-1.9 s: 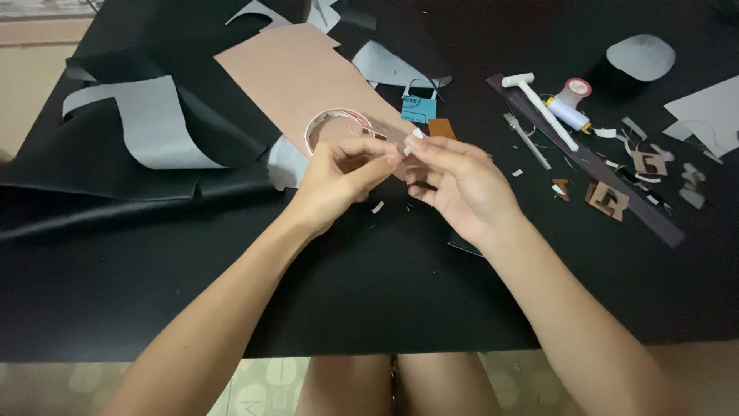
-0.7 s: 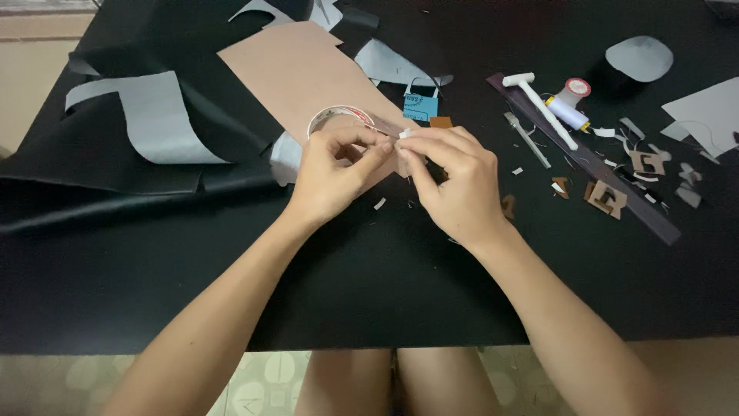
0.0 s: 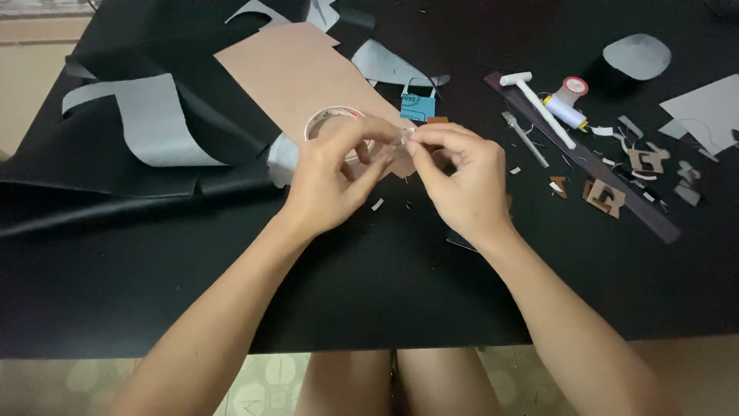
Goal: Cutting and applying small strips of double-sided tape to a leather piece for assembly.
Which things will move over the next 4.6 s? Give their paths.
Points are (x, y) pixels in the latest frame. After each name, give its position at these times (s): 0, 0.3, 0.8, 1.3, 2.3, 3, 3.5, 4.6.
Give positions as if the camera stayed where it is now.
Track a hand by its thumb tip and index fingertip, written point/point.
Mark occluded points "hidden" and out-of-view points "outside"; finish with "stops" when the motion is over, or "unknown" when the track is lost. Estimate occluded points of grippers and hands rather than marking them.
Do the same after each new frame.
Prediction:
small leather cutout with tape: (402, 139) (399, 141) (393, 142) (392, 142) (393, 144) (392, 151) (395, 151) (393, 145)
left hand: (395, 154)/(398, 133) (393, 157)/(397, 141) (396, 149)/(380, 111) (386, 151)/(371, 114) (384, 149)/(383, 118) (387, 157)/(383, 152) (389, 158)/(386, 154) (381, 148)/(377, 111)
right hand: (414, 145)/(406, 139) (409, 151)/(399, 145) (404, 151)/(394, 149) (404, 154)/(394, 144) (407, 148)/(404, 135) (396, 158)/(391, 140) (403, 157)/(399, 138) (406, 151)/(407, 134)

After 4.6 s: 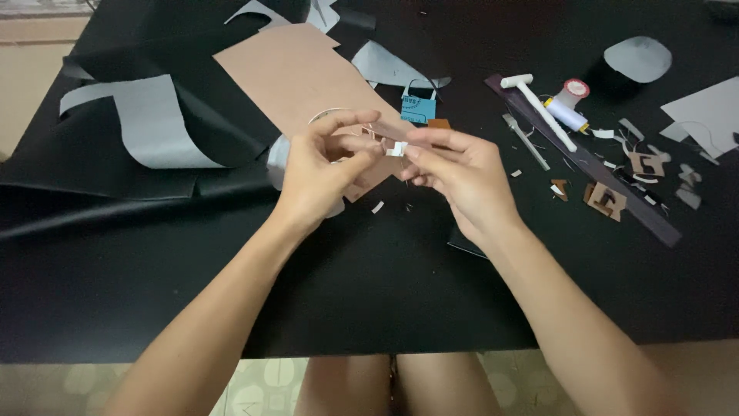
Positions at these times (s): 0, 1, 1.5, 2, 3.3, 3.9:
small leather cutout with tape: (393, 148) (385, 142) (384, 141) (378, 143) (377, 145) (393, 157)
irregular white tape backing scrap: hidden (394, 148) (397, 148) hidden (382, 206) (382, 206)
left hand: (381, 151)/(377, 114) (375, 145)/(359, 122) (375, 142)/(358, 126) (387, 147)/(379, 125) (380, 139)/(376, 134) (391, 152)/(390, 148)
right hand: (406, 154)/(407, 137) (404, 158)/(396, 154) (408, 155)/(402, 147) (399, 162)/(393, 157) (402, 195)/(391, 192) (399, 161)/(389, 145)

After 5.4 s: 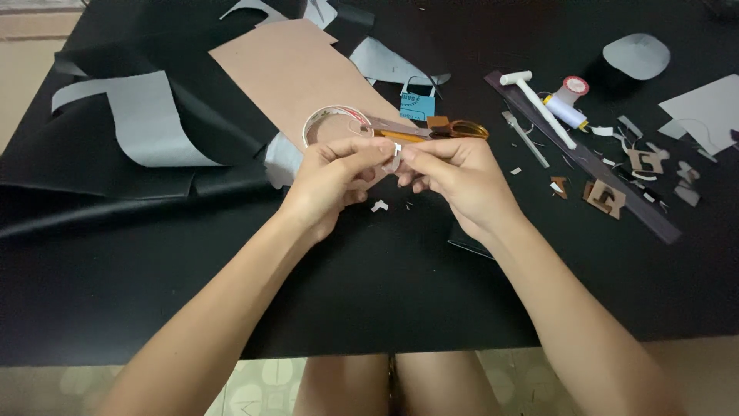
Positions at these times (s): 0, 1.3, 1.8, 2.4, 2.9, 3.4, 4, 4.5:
left hand: (393, 149)/(392, 147) (391, 155)/(393, 149) (388, 155)/(392, 149) (389, 156)/(392, 150) (388, 153)/(387, 154) (382, 151)/(382, 153) (382, 206)/(382, 206) (384, 161)/(389, 143)

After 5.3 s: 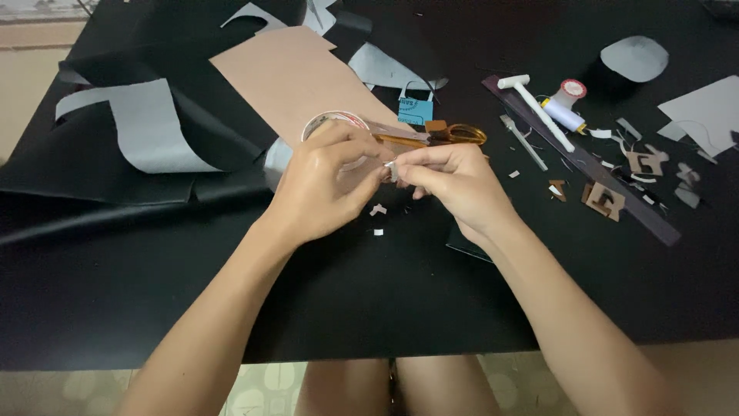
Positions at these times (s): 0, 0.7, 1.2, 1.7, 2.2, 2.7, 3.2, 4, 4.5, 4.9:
small leather cutout with tape: (391, 171) (392, 173) (392, 174) (394, 170) (395, 155) (390, 162) stops
left hand: (382, 175)/(387, 162) (385, 180)/(395, 163) (378, 172)/(382, 162) (378, 160)/(385, 160) (375, 169)/(382, 159) (382, 150)/(383, 141) (380, 149)/(382, 144) (381, 151)/(386, 150) (381, 162)/(387, 159) (377, 159)/(385, 157)
right hand: (400, 175)/(390, 161) (399, 174)/(389, 162) (398, 176)/(389, 163) (403, 170)/(391, 161) (410, 159)/(398, 156) (399, 170)/(391, 157) (399, 165)/(387, 146) (397, 155)/(394, 141) (400, 160)/(392, 148) (400, 158)/(389, 150)

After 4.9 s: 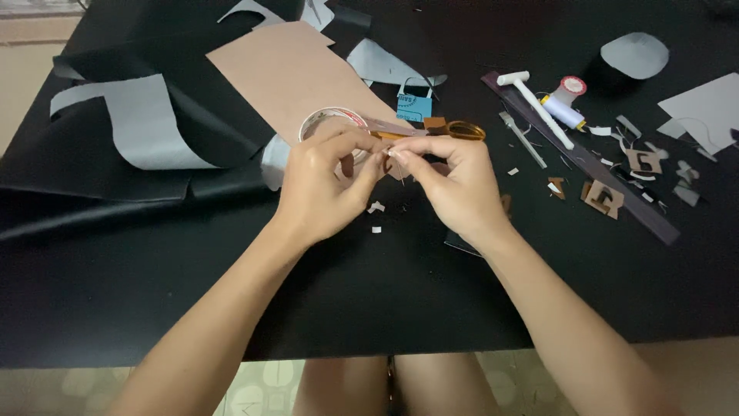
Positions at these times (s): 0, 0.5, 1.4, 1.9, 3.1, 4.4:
left hand: (375, 155)/(384, 152) (386, 150)/(386, 138) (390, 165)/(389, 157) (386, 167)/(389, 164) (391, 166)/(388, 159) (387, 161)/(392, 155)

